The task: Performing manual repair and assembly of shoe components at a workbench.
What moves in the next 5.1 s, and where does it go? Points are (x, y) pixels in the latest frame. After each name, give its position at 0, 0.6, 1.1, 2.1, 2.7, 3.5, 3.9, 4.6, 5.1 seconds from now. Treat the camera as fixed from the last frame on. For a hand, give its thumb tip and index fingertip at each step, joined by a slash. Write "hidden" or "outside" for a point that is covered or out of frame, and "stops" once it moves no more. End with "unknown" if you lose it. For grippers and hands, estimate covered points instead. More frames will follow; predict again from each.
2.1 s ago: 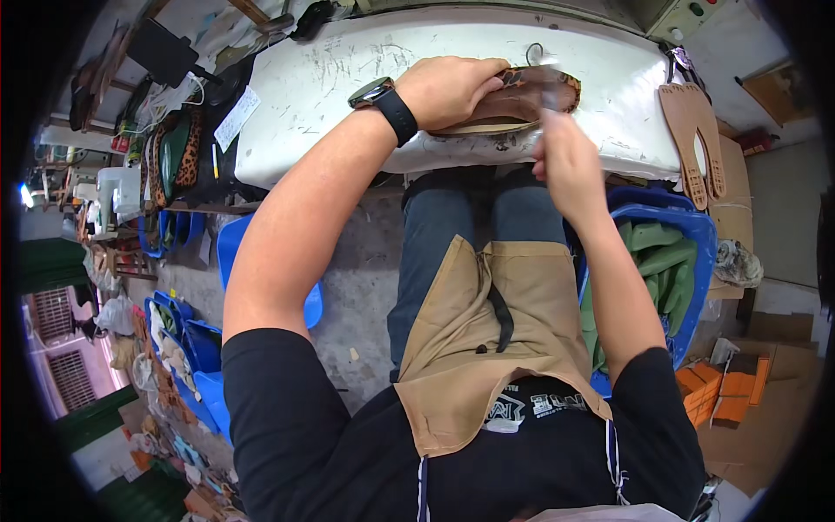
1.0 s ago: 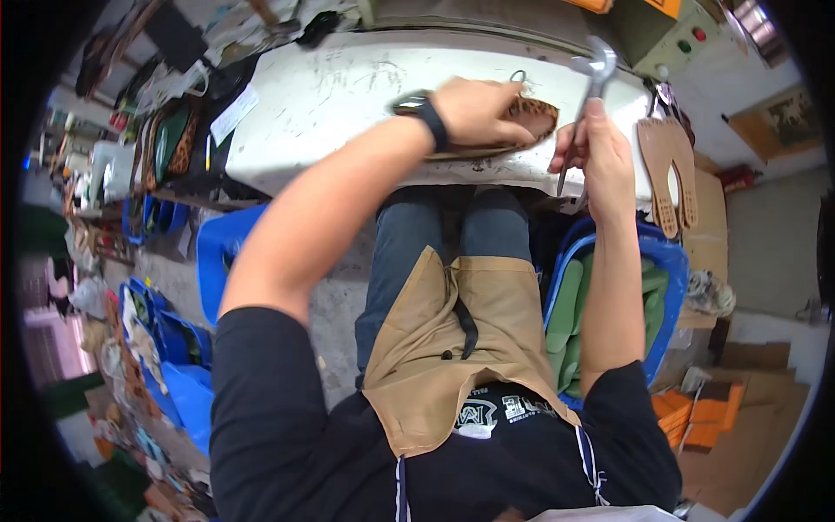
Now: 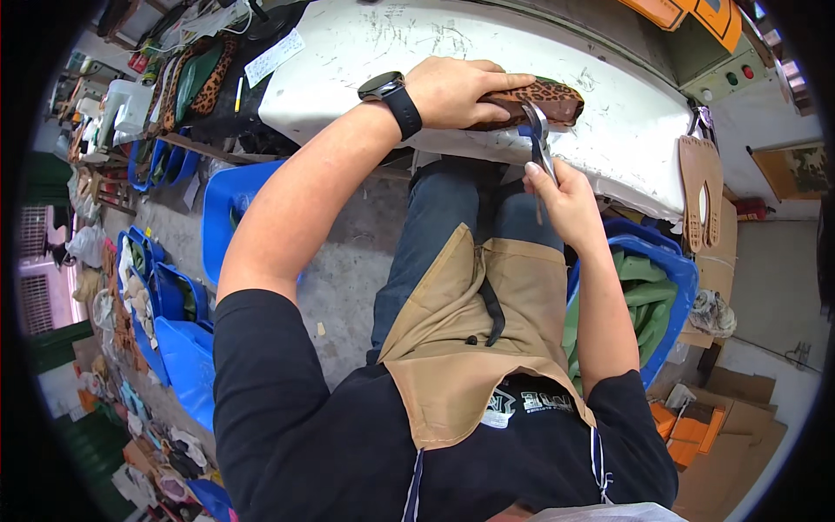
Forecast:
leopard-print shoe on green last: (511, 103) (515, 105) (516, 109) (510, 90) (512, 91) (495, 295) (503, 302) (492, 298) (495, 337)
metal lasting pliers: (540, 154) (539, 153) (531, 155) (539, 97) (555, 121) (534, 221) (593, 230) (586, 125) (586, 125)
left hand: (506, 118)/(523, 81) (512, 110)/(526, 85) (511, 113)/(528, 86) (493, 117)/(463, 75) (497, 121)/(457, 89) (482, 256)/(519, 258) (497, 256)/(516, 273) (483, 261)/(505, 266) (498, 333)/(510, 309)
right hand: (534, 172)/(536, 190) (532, 172)/(539, 195) (519, 167)/(529, 183) (508, 113)/(507, 136) (564, 116)/(558, 141) (541, 237)/(525, 245) (590, 243)/(580, 240) (518, 322)/(511, 261) (507, 358)/(502, 316)

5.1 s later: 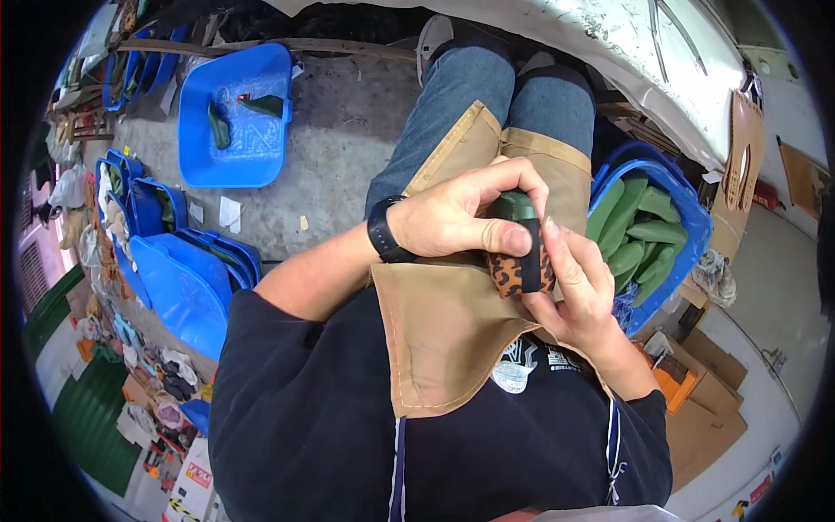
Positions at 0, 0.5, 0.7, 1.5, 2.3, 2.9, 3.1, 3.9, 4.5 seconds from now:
leopard-print shoe on green last: (519, 248) (526, 233) (505, 159) (507, 139) (508, 149) (512, 153) (514, 149) (478, 100) (473, 103)
metal lasting pliers: (661, 18) (661, 18) (661, 18) (633, 115) (566, 154) (556, 127) (585, 122) (520, 142) (493, 135)
left hand: (530, 244)/(542, 213) (548, 238)/(549, 207) (544, 107)/(547, 124) (538, 51)/(538, 80) (549, 74)/(546, 88) (550, 57)/(548, 91) (552, 51)/(551, 89) (442, 67)/(456, 63) (445, 85)/(456, 78)
right hand: (525, 275)/(535, 221) (528, 261)/(548, 202) (557, 198)/(568, 120) (619, 126)/(623, 124) (551, 171)/(549, 195) (542, 139)/(547, 160) (569, 150)/(561, 176) (517, 167)/(525, 179) (483, 174)/(498, 192)

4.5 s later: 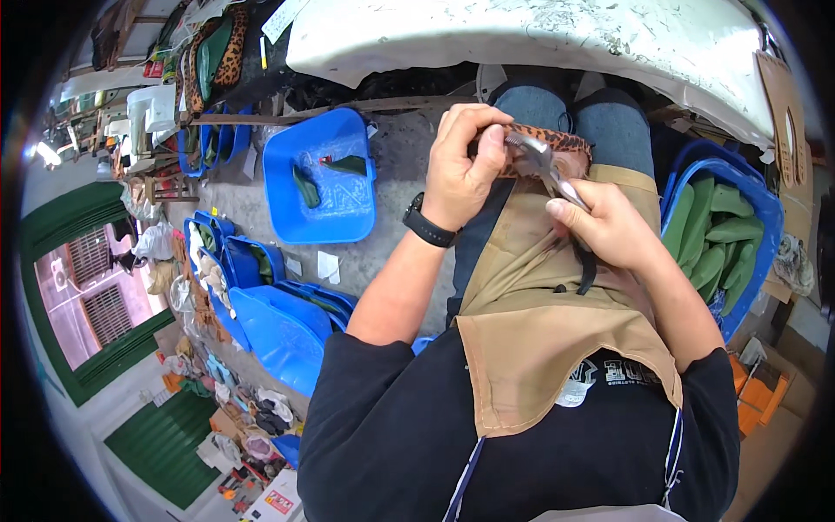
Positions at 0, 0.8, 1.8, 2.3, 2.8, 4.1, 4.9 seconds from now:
leopard-print shoe on green last: (532, 153) (541, 156) (533, 144) (529, 144) (552, 161) (603, 88) (600, 88)
metal lasting pliers: (555, 180) (565, 178) (568, 155) (573, 149) (627, 132) (630, 50) (647, 103)
left hand: (505, 142)/(513, 132) (509, 135)/(517, 130) (482, 109)/(513, 122) (470, 106)/(498, 117) (536, 182)/(526, 142) (624, 95)/(597, 71) (609, 77)/(597, 64)
right hand: (555, 216)/(571, 229) (562, 203)/(578, 218) (562, 170)/(560, 204) (566, 167)/(565, 203) (622, 153)/(621, 163) (647, 72)/(620, 22) (668, 123)/(663, 70)

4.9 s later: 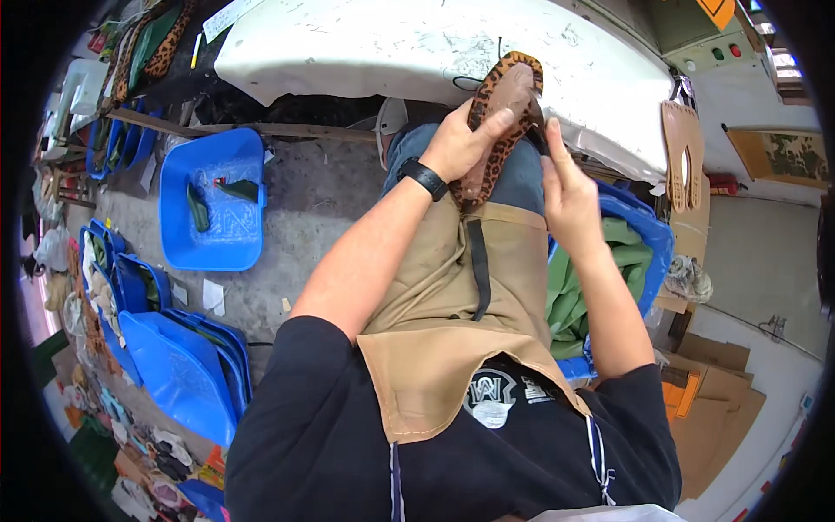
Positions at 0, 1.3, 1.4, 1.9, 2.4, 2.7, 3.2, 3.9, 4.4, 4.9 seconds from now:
leopard-print shoe on green last: (498, 130) (493, 242) (492, 238) (495, 251) (480, 235) (484, 242) (473, 236) (488, 248) (474, 236) (469, 230)
metal lasting pliers: (543, 144) (613, 155) (661, 131) (583, 199) (578, 202) (587, 169) (584, 188) (587, 194) (571, 188) (560, 193)
left hand: (510, 121)/(500, 110) (529, 221)/(530, 207) (530, 219)/(531, 202) (531, 243)/(532, 223) (511, 218)/(511, 207) (516, 225)/(517, 216) (498, 212)/(500, 201) (527, 231)/(525, 222) (502, 211)/(504, 201) (488, 199)/(488, 192)
right hand: (560, 162)/(563, 117) (641, 204)/(588, 156) (663, 171)/(637, 94) (623, 232)/(571, 198) (604, 231)/(560, 184) (631, 207)/(587, 158) (593, 232)/(574, 174) (617, 233)/(574, 191) (581, 234)/(550, 179) (567, 249)/(544, 188)

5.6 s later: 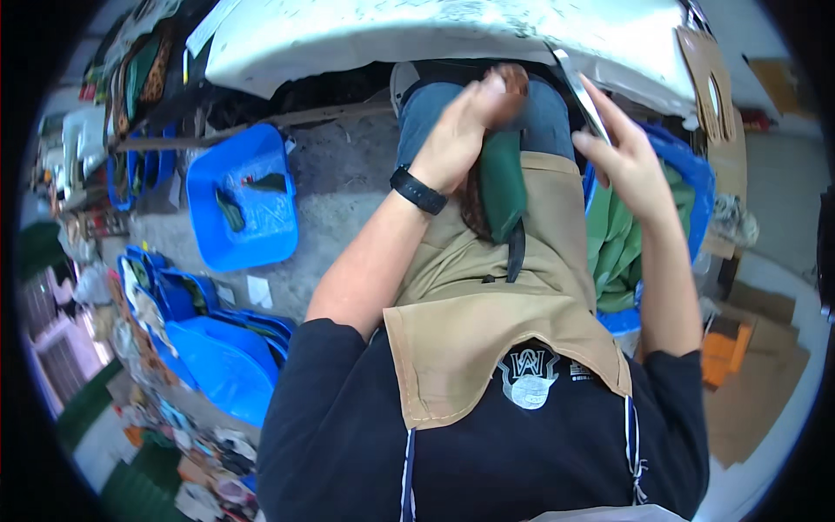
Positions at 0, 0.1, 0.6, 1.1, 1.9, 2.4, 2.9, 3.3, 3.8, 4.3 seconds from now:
leopard-print shoe on green last: (497, 154) (484, 103) (496, 84) (496, 85) (508, 161) (493, 163) (502, 151) (505, 166) (515, 167) (517, 168)
metal lasting pliers: (582, 99) (583, 108) (569, 5) (557, 16) (549, 109) (526, 117) (565, 13) (573, 17) stops
left hand: (498, 87)/(512, 88) (492, 85)/(487, 74) (513, 76)/(472, 53) (510, 76)/(472, 59) (520, 128)/(516, 121) (509, 163)/(487, 102) (509, 206)/(503, 145) (459, 131)/(450, 107) (504, 135)/(498, 127) (504, 130)/(497, 127)
right hand: (585, 144)/(580, 82) (581, 151)/(586, 97) (579, 35)/outside (567, 17)/outside (539, 143)/(529, 128) (519, 158)/(509, 139) (572, 78)/(580, 51) (521, 118)/(516, 97) (544, 128)/(544, 105) (539, 157)/(547, 149)

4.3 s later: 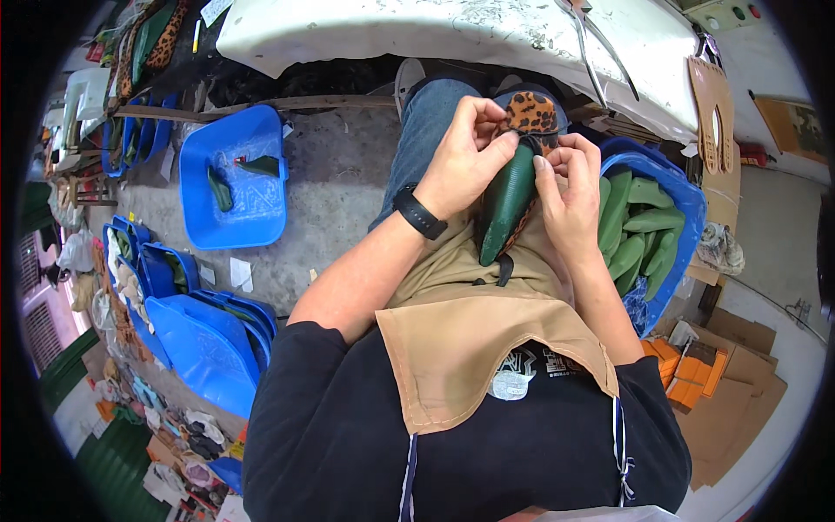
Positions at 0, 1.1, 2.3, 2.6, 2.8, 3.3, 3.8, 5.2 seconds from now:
leopard-print shoe on green last: (517, 175) (507, 183) (495, 176) (480, 101) (495, 132) (503, 116) (513, 108) (516, 155)
metal lasting pliers: (591, 35) (566, 114) (626, 39) (613, 34) (624, 28) (593, 45) (546, 52) (600, 28)
left hand: (509, 136)/(502, 133) (540, 153)/(548, 145) (493, 89)/(530, 123) (497, 62)/(469, 61) (506, 90)/(468, 68) (517, 99)/(476, 69) (530, 92)/(491, 63) (518, 129)/(531, 116)
right hand: (540, 166)/(548, 159) (638, 135)/(573, 83) (622, 79)/(639, 36) (608, 63)/(617, 29) (616, 46)/(624, 23) (608, 76)/(600, 30) (567, 77)/(550, 38) (618, 66)/(613, 41)

